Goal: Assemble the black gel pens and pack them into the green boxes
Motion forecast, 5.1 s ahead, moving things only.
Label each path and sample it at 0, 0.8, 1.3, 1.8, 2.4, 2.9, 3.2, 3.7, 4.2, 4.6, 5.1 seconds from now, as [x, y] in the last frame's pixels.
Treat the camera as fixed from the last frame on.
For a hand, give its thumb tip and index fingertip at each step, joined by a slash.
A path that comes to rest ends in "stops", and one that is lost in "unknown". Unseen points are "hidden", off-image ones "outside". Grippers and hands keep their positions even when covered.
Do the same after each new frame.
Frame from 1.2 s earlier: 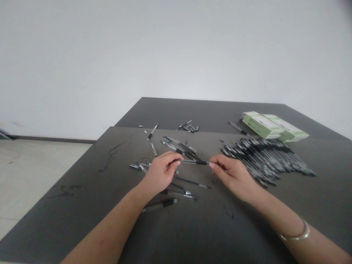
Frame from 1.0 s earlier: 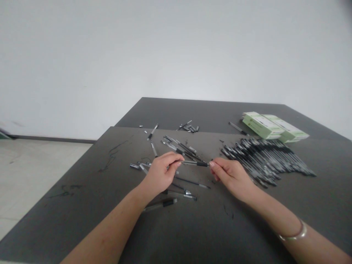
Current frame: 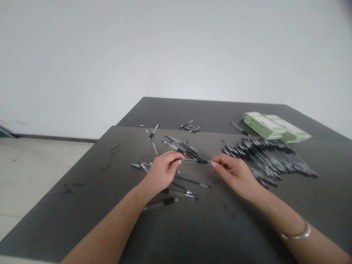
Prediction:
black gel pen: [193, 161] [194, 162] [194, 162] [194, 162] [167, 149] [130, 143] [127, 143] [129, 143] [151, 152] [175, 157] [178, 155]
clear pen cap with black clip: [136, 165] [136, 165] [136, 165] [136, 165] hidden hidden hidden hidden [169, 160] [205, 166] [208, 168]
left hand: [179, 161]/[185, 161] [180, 161]/[186, 162] [180, 161]/[186, 162] [180, 162]/[186, 162] [151, 136]/[151, 139] [111, 129]/[115, 133] [105, 130]/[110, 133] [109, 130]/[113, 133] [140, 131]/[143, 137] [163, 142]/[163, 147] [163, 143]/[163, 147]
right hand: [213, 163]/[213, 170] [212, 163]/[214, 175] [212, 165]/[211, 170] [211, 166]/[210, 171] [196, 164]/[194, 169] [176, 166]/[176, 172] [150, 170]/[150, 169] [139, 167]/[141, 166] [172, 165]/[173, 159] [205, 167]/[205, 167] [207, 172]/[203, 165]

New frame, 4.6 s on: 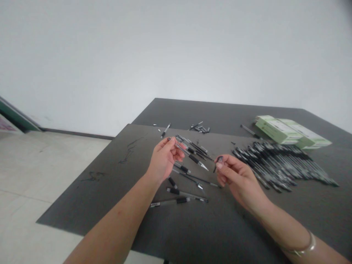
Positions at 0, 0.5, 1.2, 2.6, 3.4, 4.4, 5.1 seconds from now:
black gel pen: [189, 154] [191, 152] [194, 154] [190, 150] [192, 151] [212, 154] [251, 169]
clear pen cap with black clip: [218, 163] [221, 165] [215, 164] hidden [214, 159] [231, 152] [240, 154]
left hand: [178, 139]/[178, 144] [178, 140]/[177, 144] [185, 142]/[183, 146] [178, 139]/[176, 144] [179, 140]/[177, 144] [198, 157]/[199, 163] [201, 178]/[198, 177]
right hand: [218, 164]/[217, 165] [219, 169]/[215, 163] [216, 169]/[214, 161] [203, 176]/[204, 176] [213, 165]/[210, 162] [228, 151]/[224, 153] [239, 156]/[237, 157]

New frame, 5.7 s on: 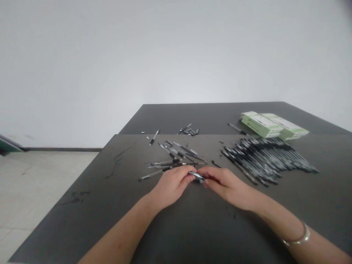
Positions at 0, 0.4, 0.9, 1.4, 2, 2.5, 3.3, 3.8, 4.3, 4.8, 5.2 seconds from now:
clear pen barrel with black grip: [191, 181] [191, 181] [191, 181] [191, 181] [191, 181] [191, 181] [184, 184] stops
bunch of small pen caps and tips: [189, 131] [189, 131] [189, 131] [189, 131] [189, 131] [189, 131] [189, 131] [185, 132] [187, 134] [191, 140] [194, 142]
left hand: [193, 177]/[197, 174] [192, 177]/[195, 179] [191, 175]/[192, 178] [189, 172]/[189, 175] [191, 176]/[193, 177] [180, 165]/[183, 160] [194, 189]/[193, 180] [192, 189]/[190, 182] stops
right hand: [205, 181]/[196, 180] [205, 180]/[204, 186] [206, 180]/[205, 185] [207, 176]/[207, 182] [204, 178]/[204, 185] [230, 161]/[232, 163] [219, 146]/[219, 148] [180, 131]/[180, 127] [187, 134]/[184, 135] [189, 138]/[188, 140] [190, 141]/[188, 142]

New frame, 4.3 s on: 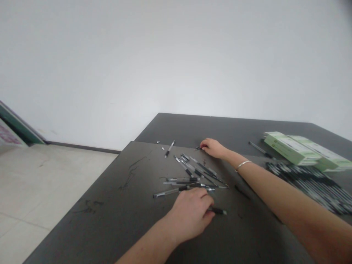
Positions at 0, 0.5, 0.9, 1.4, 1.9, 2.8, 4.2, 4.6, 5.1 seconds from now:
clear pen barrel with black grip: [208, 208] [206, 208] [206, 209] [208, 210] [209, 212] [208, 183] [208, 188] stops
black ink refill: hidden hidden hidden [246, 196] [256, 203] [244, 206] [246, 211] [247, 213] [249, 217]
bunch of small pen caps and tips: [203, 148] [208, 156] [213, 159] [222, 165] stops
left hand: [214, 217]/[211, 210] [213, 215]/[211, 209] [213, 214]/[210, 208] [211, 213]/[211, 209] [211, 215]/[210, 210] [202, 187]/[211, 183] [201, 187]/[213, 185] [200, 187]/[213, 186] [201, 188]/[214, 188]
right hand: [204, 148]/[201, 149] [206, 153]/[206, 155] [208, 157]/[207, 158] [236, 184]/[234, 175] [241, 193]/[236, 187] [248, 210]/[262, 230] [249, 219]/[265, 238] [249, 220]/[266, 238] [250, 222]/[261, 241]

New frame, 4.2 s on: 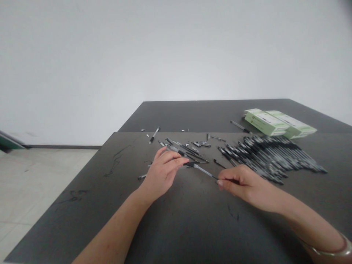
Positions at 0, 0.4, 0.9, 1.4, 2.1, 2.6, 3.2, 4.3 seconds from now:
clear pen barrel with black grip: [179, 162] [179, 162] [181, 163] [183, 164] [182, 164] [183, 164] [189, 170] [185, 168]
black ink refill: [217, 178] [217, 179] [219, 182] [224, 179] [236, 168] [234, 167] [220, 171] hidden
left hand: [178, 164]/[189, 161] [178, 165]/[189, 162] [178, 165]/[190, 163] [183, 167]/[191, 163] [182, 167]/[191, 163] [183, 168]/[192, 163] [189, 173]/[198, 168] [186, 170]/[193, 167]
right hand: [219, 184]/[230, 196] [218, 184]/[231, 196] [219, 186]/[227, 199] [223, 174]/[213, 171] [237, 168]/[222, 166] [235, 168]/[221, 167] [216, 172]/[204, 168] [200, 142]/[196, 142]

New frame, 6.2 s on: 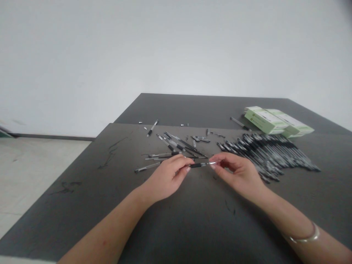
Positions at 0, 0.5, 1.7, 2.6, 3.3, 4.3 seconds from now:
clear pen barrel with black grip: [188, 166] [188, 168] [188, 170] [184, 166] [181, 162] [185, 163]
silver pen tip cone: [212, 164] [211, 166] [206, 170] [202, 165] [199, 159] hidden
left hand: [188, 168]/[196, 165] [188, 169]/[197, 167] [188, 171]/[197, 168] [185, 167]/[193, 164] [182, 163]/[189, 160] [185, 164]/[193, 162]
right hand: [213, 166]/[210, 163] [213, 168]/[209, 166] [206, 169]/[211, 181] [209, 161]/[206, 167] [206, 143]/[206, 144] [212, 166]/[209, 161]

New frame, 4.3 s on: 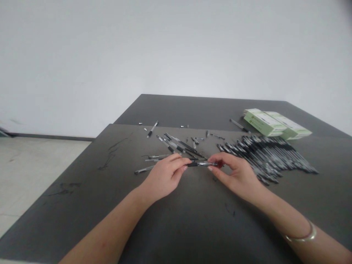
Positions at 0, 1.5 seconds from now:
clear pen cap with black clip: [215, 164] [209, 169]
right hand: [212, 168]/[209, 163] [205, 172]/[203, 169]

